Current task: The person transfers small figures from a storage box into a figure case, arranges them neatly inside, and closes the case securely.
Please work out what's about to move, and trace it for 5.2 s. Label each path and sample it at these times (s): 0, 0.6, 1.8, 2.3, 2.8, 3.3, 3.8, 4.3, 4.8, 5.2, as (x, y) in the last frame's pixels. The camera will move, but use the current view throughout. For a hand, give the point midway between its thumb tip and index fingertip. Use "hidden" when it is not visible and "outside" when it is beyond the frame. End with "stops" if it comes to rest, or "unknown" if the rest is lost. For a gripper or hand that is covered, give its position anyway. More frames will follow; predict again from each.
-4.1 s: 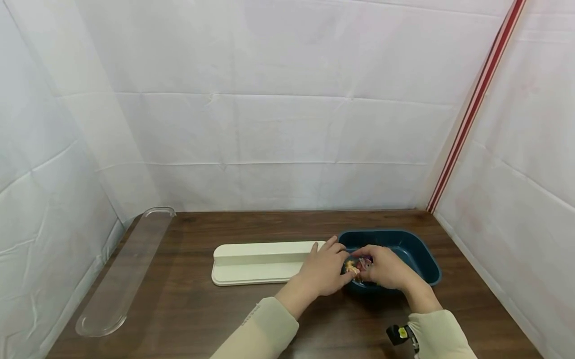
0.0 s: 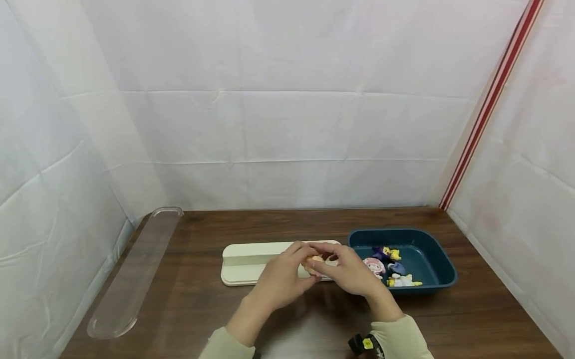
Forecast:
orange-haired figure with white hat: hidden (289, 257) (279, 256) (280, 255) (279, 255) (274, 255) (264, 257) (254, 260) (245, 262) (243, 265)

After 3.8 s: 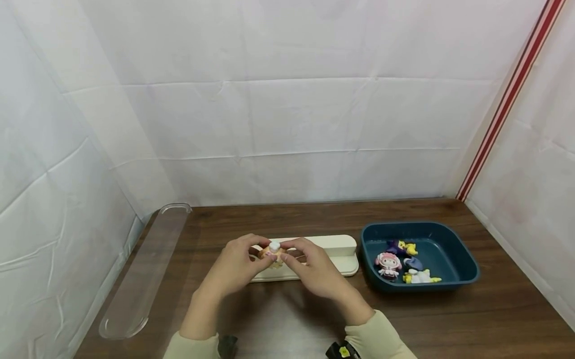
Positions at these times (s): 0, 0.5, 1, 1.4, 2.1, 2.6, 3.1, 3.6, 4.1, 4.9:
orange-haired figure with white hat: (273, 254) (263, 257) (254, 259) (252, 262) (249, 263) (247, 263) (247, 263) (246, 263) (249, 267) hidden
left hand: (270, 248) (260, 249) (252, 251) (248, 253) (245, 254) (242, 252) (242, 249) (244, 243) (258, 240) (275, 245)
right hand: (275, 247) (268, 251) (262, 258) (258, 261) (256, 265) (254, 267) (253, 268) (255, 265) (261, 259) (287, 249)

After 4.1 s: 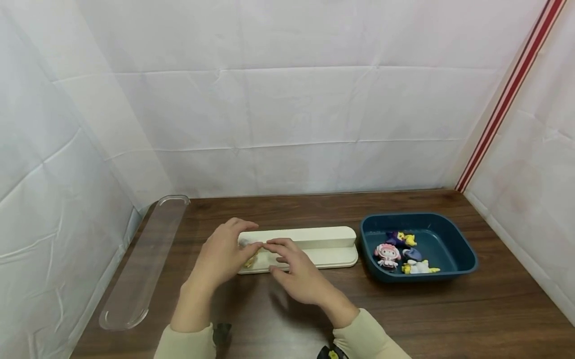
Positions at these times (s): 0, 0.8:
left hand: (257, 233) (275, 238)
right hand: (261, 251) (286, 241)

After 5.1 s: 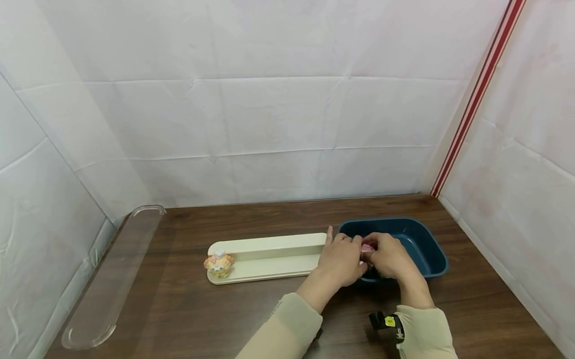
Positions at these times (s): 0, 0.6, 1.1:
pink and white figure: (367, 250) (365, 242) (358, 238)
left hand: (356, 249) (355, 239) (349, 238)
right hand: (353, 244) (352, 233) (347, 231)

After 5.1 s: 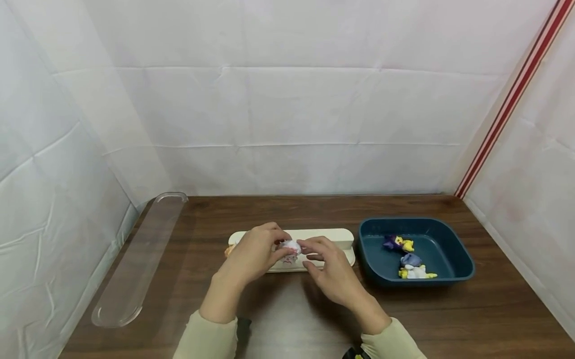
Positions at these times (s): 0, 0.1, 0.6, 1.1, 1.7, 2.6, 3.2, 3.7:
pink and white figure: (290, 250) (288, 250) (277, 251) (272, 252) (272, 253) (271, 252) (271, 252) (274, 249)
left hand: (287, 244) (286, 244) (275, 243) (270, 246) (267, 246) (266, 246) (271, 242) (285, 239)
right hand: (294, 248) (293, 249) (283, 255) (279, 261) (278, 263) (276, 265) (279, 261) (290, 251)

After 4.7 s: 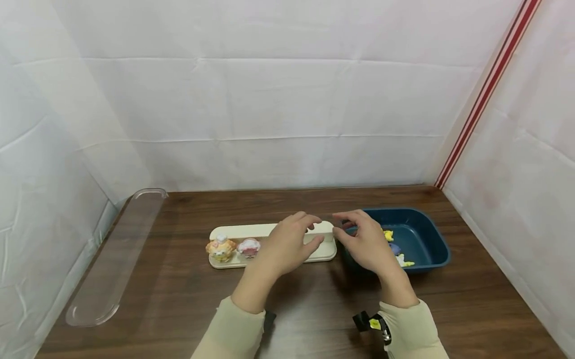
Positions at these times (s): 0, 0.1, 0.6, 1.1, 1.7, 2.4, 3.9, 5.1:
purple and yellow figure: (387, 235) (387, 235) (387, 235) (387, 235) (387, 235) (385, 231) (376, 216) (340, 220)
left hand: (316, 227) (321, 228) (342, 230) (361, 230) (368, 231) (368, 240) (360, 213) (335, 216)
right hand: (326, 221) (329, 220) (348, 218) (367, 215) (377, 222) (374, 225) (373, 210) (337, 220)

